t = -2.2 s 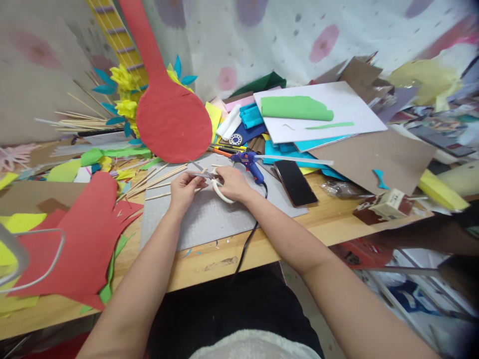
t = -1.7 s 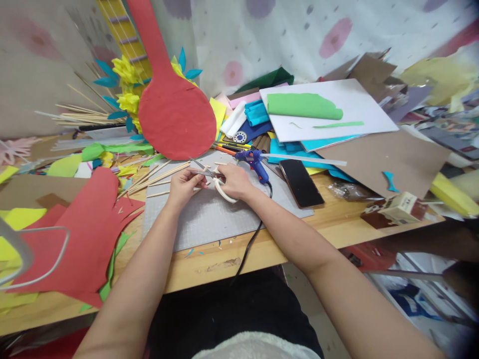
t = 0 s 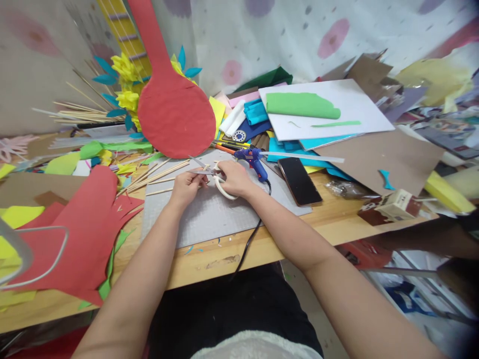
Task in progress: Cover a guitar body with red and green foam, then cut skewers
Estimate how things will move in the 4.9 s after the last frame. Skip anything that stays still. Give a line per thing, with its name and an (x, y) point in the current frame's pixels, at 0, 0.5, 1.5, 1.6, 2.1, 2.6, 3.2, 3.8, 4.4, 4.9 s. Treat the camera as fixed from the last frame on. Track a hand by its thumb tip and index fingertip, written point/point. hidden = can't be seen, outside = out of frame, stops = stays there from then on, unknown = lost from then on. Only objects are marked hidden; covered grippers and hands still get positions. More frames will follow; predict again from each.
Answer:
white-handled scissors: (213, 175) (210, 173) (214, 172) (213, 173) (220, 169) (214, 175) (213, 176) (222, 167) (227, 162) (227, 162)
left hand: (208, 174)/(206, 182) (204, 172)/(203, 182) (197, 171)/(202, 174) (195, 172)/(200, 176) (203, 170)/(202, 171) (201, 171)/(201, 171) (199, 172)/(202, 174) (195, 168)/(196, 164) (208, 163)/(209, 163) (200, 168)/(204, 161)
right hand: (214, 180)/(217, 175) (213, 181)/(215, 177) (217, 177)/(221, 175) (217, 177)/(220, 174) (224, 174)/(226, 168) (210, 185)/(220, 181) (209, 184)/(220, 182) (214, 172)/(224, 173) (222, 164)/(228, 171) (221, 164)/(229, 172)

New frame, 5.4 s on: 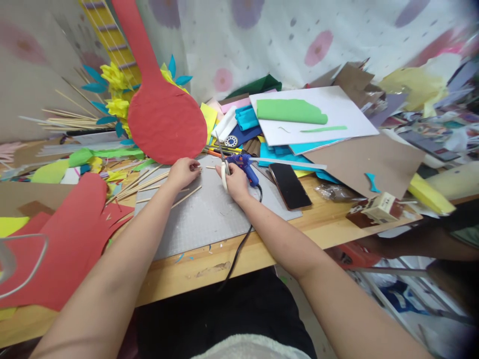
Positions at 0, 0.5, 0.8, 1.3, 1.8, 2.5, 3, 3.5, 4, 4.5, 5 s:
white-handled scissors: (224, 168) (226, 163) (225, 165) (217, 170) (206, 183) (210, 182) (215, 176) (207, 183) stops
short wooden skewer piece: hidden hidden hidden (188, 176) (191, 179) (193, 177) (172, 172) (191, 181) stops
tiny wooden skewer piece: (210, 168) (214, 167) (209, 165) (193, 178) hidden hidden hidden hidden hidden hidden hidden
left hand: (199, 170)/(200, 166) (212, 167)/(213, 169) (208, 166)/(208, 166) (190, 180)/(185, 177) (188, 177)/(187, 177) (195, 181)/(195, 177) (183, 177)/(175, 170) (195, 182)/(190, 179) stops
right hand: (217, 165)/(224, 175) (218, 163)/(224, 174) (217, 164)/(224, 174) (213, 174)/(219, 177) (209, 188)/(211, 184) (211, 187)/(215, 186) (216, 182)/(222, 182) (207, 188)/(213, 186) stops

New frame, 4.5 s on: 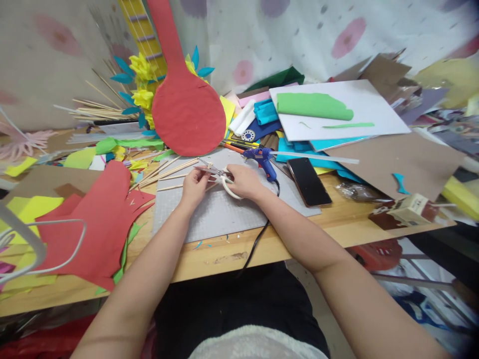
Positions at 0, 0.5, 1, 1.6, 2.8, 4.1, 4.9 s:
left hand: (214, 170)/(210, 169) (214, 170)/(210, 170) (211, 173)/(214, 178) (209, 171)/(213, 177) (213, 176)/(213, 187) (212, 171)/(212, 179) (208, 170)/(209, 172)

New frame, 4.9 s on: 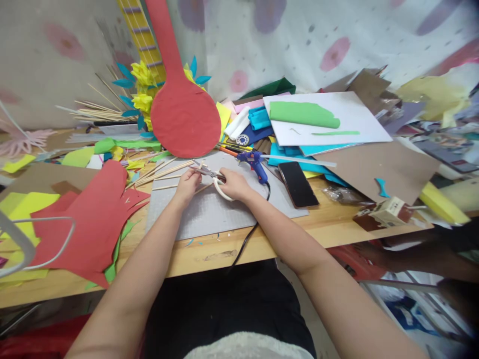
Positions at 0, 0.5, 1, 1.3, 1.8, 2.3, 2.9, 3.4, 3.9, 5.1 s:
left hand: (203, 171)/(204, 174) (208, 172)/(206, 177) stops
right hand: (213, 183)/(218, 182) (217, 182)/(221, 182) (216, 183)/(222, 182) (217, 183)/(222, 181) (217, 184)/(221, 181) (216, 183)/(222, 183) (217, 183)/(221, 183) (216, 182)/(219, 180) (216, 178)/(218, 175) (217, 177)/(219, 172)

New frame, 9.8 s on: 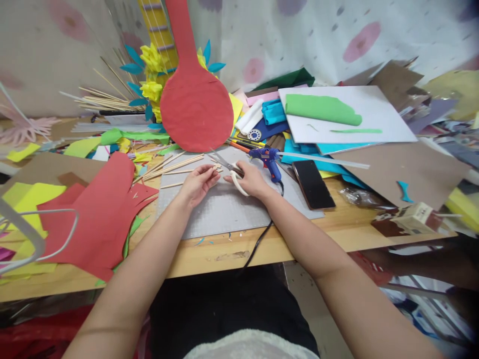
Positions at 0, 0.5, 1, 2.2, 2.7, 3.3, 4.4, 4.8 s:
white-handled scissors: (233, 172) (225, 175) (223, 175) (226, 175) (224, 177) (224, 176) (236, 163) (237, 163)
short wooden skewer piece: (217, 170) (213, 172) (212, 172) (212, 170) (211, 173) (210, 173) (198, 162) hidden
left hand: (213, 171)/(211, 168) (212, 173)/(207, 168) (213, 171)/(205, 169) (212, 168)/(208, 169) (213, 174)/(205, 170) (212, 174)/(207, 171) (204, 162)/(202, 159) (213, 161)/(215, 158)
right hand: (224, 177)/(235, 176) (217, 184)/(227, 178) (216, 184)/(225, 178) (220, 180)/(230, 178) (218, 186)/(227, 179) (218, 183)/(228, 180) (229, 167)/(239, 171) (232, 167)/(240, 170)

